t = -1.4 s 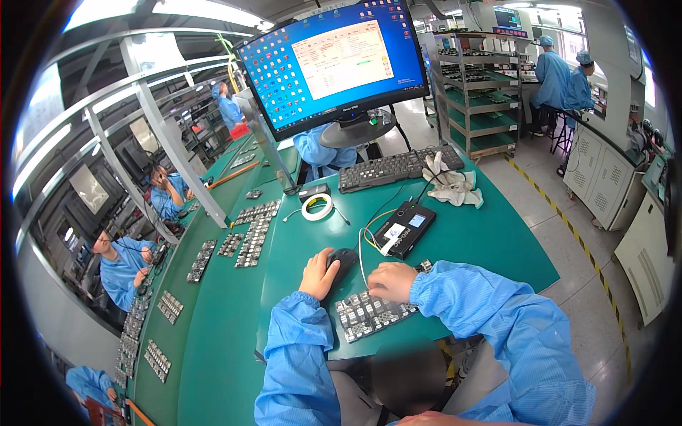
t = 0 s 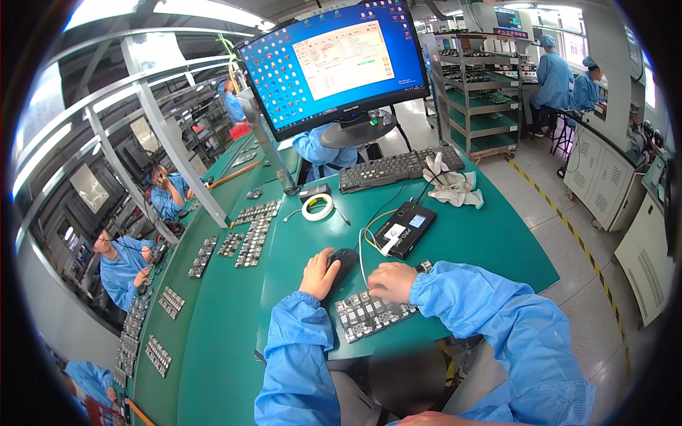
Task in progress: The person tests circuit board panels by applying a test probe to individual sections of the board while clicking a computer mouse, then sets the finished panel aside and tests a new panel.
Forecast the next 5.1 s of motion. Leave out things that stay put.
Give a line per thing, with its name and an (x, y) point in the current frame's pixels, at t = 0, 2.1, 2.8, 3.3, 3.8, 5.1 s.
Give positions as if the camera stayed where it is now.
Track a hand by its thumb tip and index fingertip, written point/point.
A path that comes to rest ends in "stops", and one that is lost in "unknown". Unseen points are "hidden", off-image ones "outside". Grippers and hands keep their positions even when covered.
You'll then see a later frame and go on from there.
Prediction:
test probe with white cable: hidden (365, 283) (366, 283) (367, 285) (352, 287) (343, 296)

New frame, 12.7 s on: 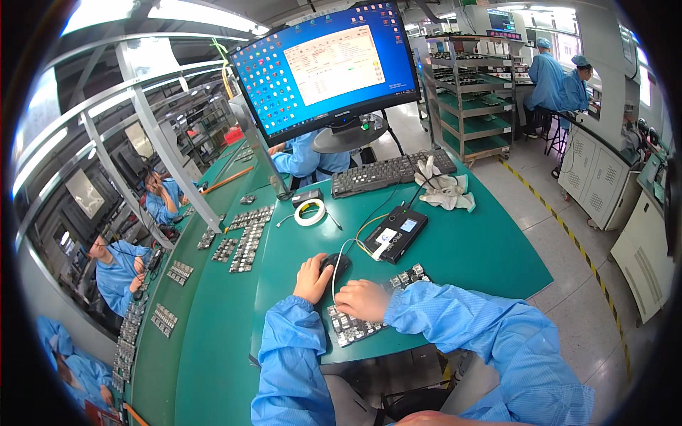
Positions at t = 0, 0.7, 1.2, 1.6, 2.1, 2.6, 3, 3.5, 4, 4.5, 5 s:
black circuit board panel with silver modules: (380, 307) (380, 307) (380, 307) (380, 307) (380, 307) (380, 307) (380, 307) (381, 303) (382, 334) (350, 332) (162, 357)
test probe with white cable: (334, 297) (333, 297) (334, 297) (333, 297) (333, 297) (332, 297) (336, 295) (381, 244) (384, 240) (387, 237) (394, 239)
right hand: (339, 310)/(344, 305) (338, 310)/(343, 306) (339, 309)/(344, 306) (339, 310)/(343, 305) (339, 310)/(344, 306) (338, 309)/(343, 305) (339, 310)/(343, 304) (381, 234)/(381, 238) (382, 233)/(387, 240) (386, 233)/(390, 239) (393, 243)/(397, 246)

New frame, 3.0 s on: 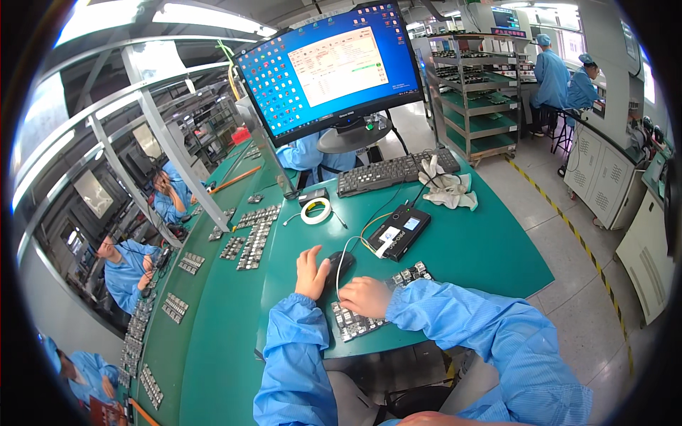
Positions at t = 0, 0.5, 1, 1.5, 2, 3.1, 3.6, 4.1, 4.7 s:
black circuit board panel with silver modules: (384, 304) (381, 300) (382, 329) (350, 327) (169, 354) (172, 344) stops
black circuit board panel with silver modules: (151, 387) (151, 387) (151, 387) (151, 387) (151, 387) (151, 380) (162, 340) (282, 324) (328, 327)
test probe with white cable: (338, 292) (381, 242) (384, 238) (387, 235) (394, 238) (416, 232) (394, 243) (372, 253) (372, 252)
left hand: (325, 263)/(318, 249) (371, 318)/(360, 291) (374, 358)/(348, 316) (333, 359)/(303, 337) (166, 366)/(162, 363) (166, 385)/(149, 397) (163, 359)/(145, 352) (287, 351)/(258, 340) (323, 359)/(335, 313)
right hand: (340, 306)/(345, 301) (381, 232)/(381, 236) (382, 232)/(387, 238) (386, 232)/(391, 237) (394, 241)/(397, 244) (419, 229)/(420, 233) (391, 244)/(395, 248) (373, 259)/(379, 261) (371, 260)/(376, 263)

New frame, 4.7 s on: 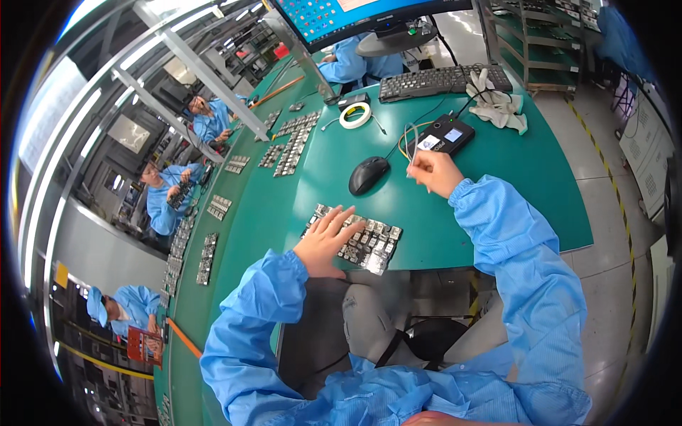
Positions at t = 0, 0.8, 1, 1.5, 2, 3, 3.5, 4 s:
black circuit board panel with silver modules: (353, 239) (393, 218) stops
test probe with white cable: (410, 162) (415, 180) stops
left hand: (345, 272)/(364, 223) (365, 162)/(357, 142) (360, 165)/(357, 152) (380, 181)/(376, 160) (382, 184)/(376, 158) unknown
right hand: (409, 171)/(414, 175) (419, 194)/(424, 189) stops

